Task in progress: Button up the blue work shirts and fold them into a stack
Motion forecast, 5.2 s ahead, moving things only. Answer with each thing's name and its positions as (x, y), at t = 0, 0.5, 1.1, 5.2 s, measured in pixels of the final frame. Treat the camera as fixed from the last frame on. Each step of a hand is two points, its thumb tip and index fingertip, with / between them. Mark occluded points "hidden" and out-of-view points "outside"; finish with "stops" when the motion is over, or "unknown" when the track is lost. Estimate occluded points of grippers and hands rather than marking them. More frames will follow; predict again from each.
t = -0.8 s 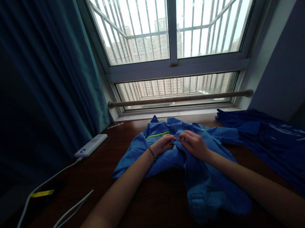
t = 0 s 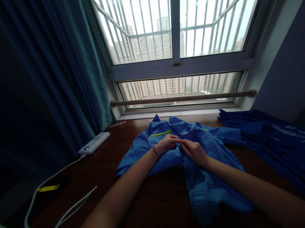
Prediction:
light blue work shirt: (187, 155) (187, 156) (187, 156) (105, 142)
dark blue work shirt: (274, 139) (274, 139) (274, 139) (247, 153)
left hand: (183, 140)/(177, 142) (184, 140)/(178, 144) (184, 139)/(180, 144) (182, 149)/(182, 131)
right hand: (183, 145)/(179, 143) (182, 146)/(181, 146) (182, 142)/(184, 142) (191, 146)/(190, 149)

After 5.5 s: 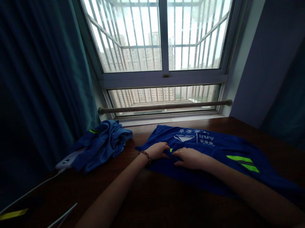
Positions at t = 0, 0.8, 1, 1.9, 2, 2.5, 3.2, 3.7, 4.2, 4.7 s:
dark blue work shirt: (214, 157) (208, 172) (218, 188) (200, 186) (200, 185) (191, 186) (183, 185) (179, 178) (178, 176) (178, 176)
left hand: (170, 159)/(171, 153) (170, 149)/(163, 139) (140, 149)/(142, 148) (168, 159)/(166, 159) (171, 163)/(167, 162) (150, 130)/(149, 131) (159, 133)/(160, 130) (174, 144)/(173, 138) (174, 142)/(176, 140) (178, 138)/(176, 139)
right hand: (177, 165)/(173, 157) (248, 163)/(239, 160) unknown

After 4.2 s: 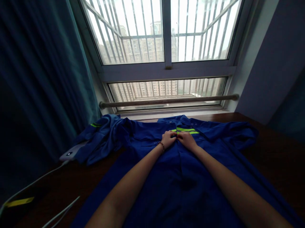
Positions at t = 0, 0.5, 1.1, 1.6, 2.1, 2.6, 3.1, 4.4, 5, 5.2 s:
left hand: (176, 137)/(177, 135) (179, 134)/(177, 135) (178, 133)/(176, 132) (178, 133)/(176, 132) (179, 133)/(178, 132) (178, 144)/(179, 134) (173, 134)/(175, 132) (177, 137)/(175, 138) (178, 138)/(178, 139) (179, 140)/(179, 140)
right hand: (179, 137)/(178, 138) (179, 137)/(180, 136) (178, 135)/(177, 137) (179, 134)/(179, 136) (179, 134)/(182, 136) (192, 127)/(191, 128) (183, 129)/(183, 127) (179, 140)/(178, 142) (180, 140)/(180, 138) (179, 141)/(177, 136)

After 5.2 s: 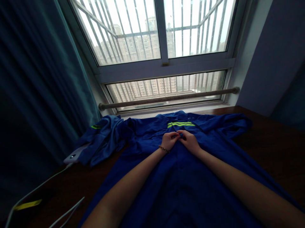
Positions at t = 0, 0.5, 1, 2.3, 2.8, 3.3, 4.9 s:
left hand: (180, 137)/(180, 137) (182, 137)/(183, 134) (170, 142)/(170, 140) (182, 139)/(178, 140) (182, 140)/(180, 141) (185, 140)/(185, 140) (181, 145)/(178, 147)
right hand: (180, 138)/(177, 133) (182, 135)/(183, 137) (186, 128)/(189, 131) (182, 145)/(178, 145) (183, 143)/(183, 142) (184, 142)/(184, 142) (178, 146)/(178, 147)

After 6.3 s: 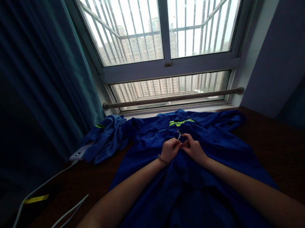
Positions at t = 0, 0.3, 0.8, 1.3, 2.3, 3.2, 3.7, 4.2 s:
left hand: (182, 144)/(181, 146) (183, 147)/(181, 150) (181, 145)/(182, 147) (165, 132)/(159, 137) (180, 147)/(178, 150) (181, 145)/(179, 150) (181, 143)/(179, 149) (168, 173)/(178, 146)
right hand: (181, 147)/(181, 138) (182, 149)/(183, 151) (183, 146)/(186, 151) (188, 137)/(193, 146) (181, 149)/(178, 149) (180, 148)/(183, 152) (180, 149)/(179, 145) unknown

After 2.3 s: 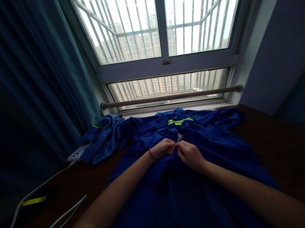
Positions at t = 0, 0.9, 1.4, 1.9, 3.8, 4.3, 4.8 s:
dark blue work shirt: (180, 166) (180, 166) (181, 167) (185, 167) (184, 144) (109, 122) (115, 129)
left hand: (178, 146)/(176, 149) (180, 144)/(178, 149) (179, 142)/(178, 148) (167, 173)/(177, 145) (164, 131)/(157, 120) (103, 117)/(99, 112) (125, 134)/(115, 125)

